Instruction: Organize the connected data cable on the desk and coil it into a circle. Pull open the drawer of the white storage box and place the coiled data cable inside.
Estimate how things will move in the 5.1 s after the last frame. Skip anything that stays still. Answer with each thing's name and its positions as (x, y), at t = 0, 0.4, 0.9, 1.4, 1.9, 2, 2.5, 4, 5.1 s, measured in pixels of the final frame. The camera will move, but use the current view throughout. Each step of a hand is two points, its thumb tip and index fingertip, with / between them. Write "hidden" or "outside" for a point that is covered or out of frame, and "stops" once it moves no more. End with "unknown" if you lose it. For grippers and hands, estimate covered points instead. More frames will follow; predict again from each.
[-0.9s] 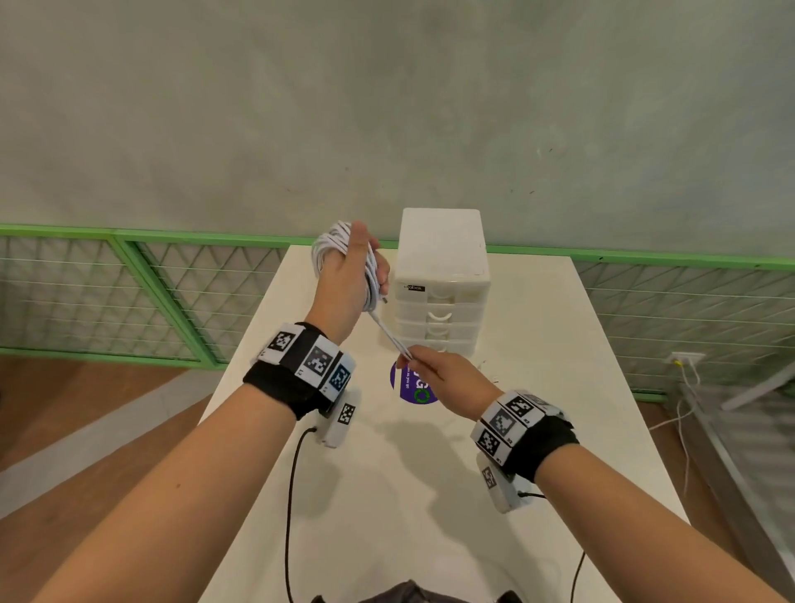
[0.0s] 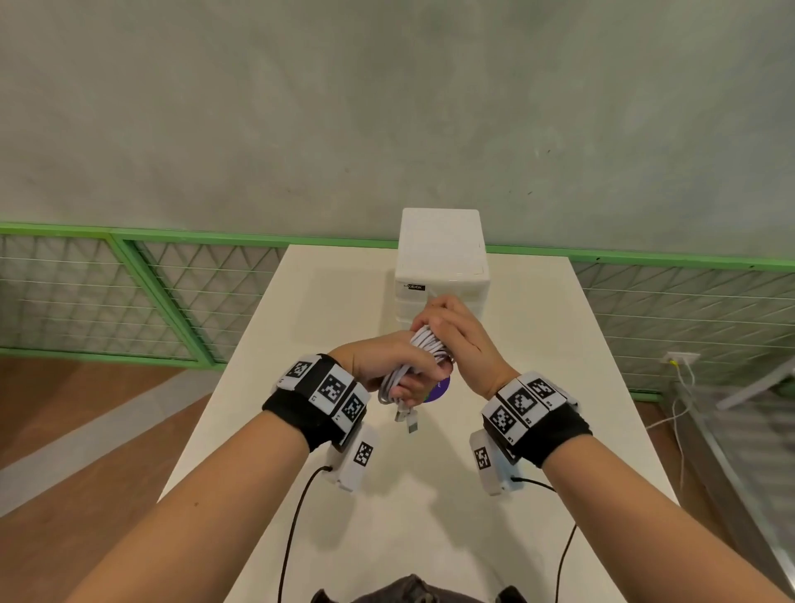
white data cable: (416, 361) (423, 359) (445, 355) (432, 364) (487, 321) (501, 312) (503, 309) (471, 304) (444, 327)
translucent plastic drawer: (440, 313) (440, 313) (440, 313) (440, 313) (440, 313) (440, 311) (435, 317) (425, 347) (438, 350)
left hand: (445, 376)/(433, 374) (453, 362)/(445, 369) (458, 338)/(446, 325) (438, 343)/(433, 346) (438, 291)/(447, 312) (432, 305)/(436, 316) (437, 317)/(444, 316) (425, 360)/(420, 378) (451, 351)/(427, 311)
right hand: (431, 317)/(412, 331) (448, 314)/(427, 329) (467, 299)/(452, 312) (451, 312)/(435, 324) (497, 261)/(496, 263) (496, 253)/(500, 255) (480, 260)/(484, 264) (480, 249)/(487, 288) (443, 353)/(440, 331)

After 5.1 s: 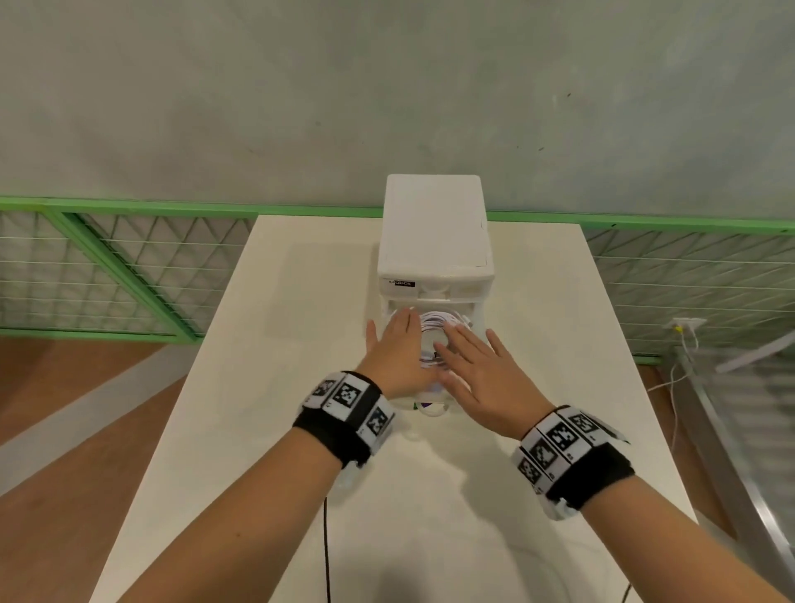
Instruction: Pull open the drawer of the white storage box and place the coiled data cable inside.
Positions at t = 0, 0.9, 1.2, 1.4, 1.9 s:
white data cable: (439, 336) (422, 317) hidden hidden hidden
translucent plastic drawer: (432, 357) (429, 330) (433, 325) (436, 322) (435, 312)
left hand: (448, 365)/(419, 312) (405, 258)/(389, 253) stops
right hand: (438, 376)/(434, 339) (449, 355)/(448, 317) (450, 340)/(457, 325) (454, 321)/(493, 299) (442, 319)/(472, 293)

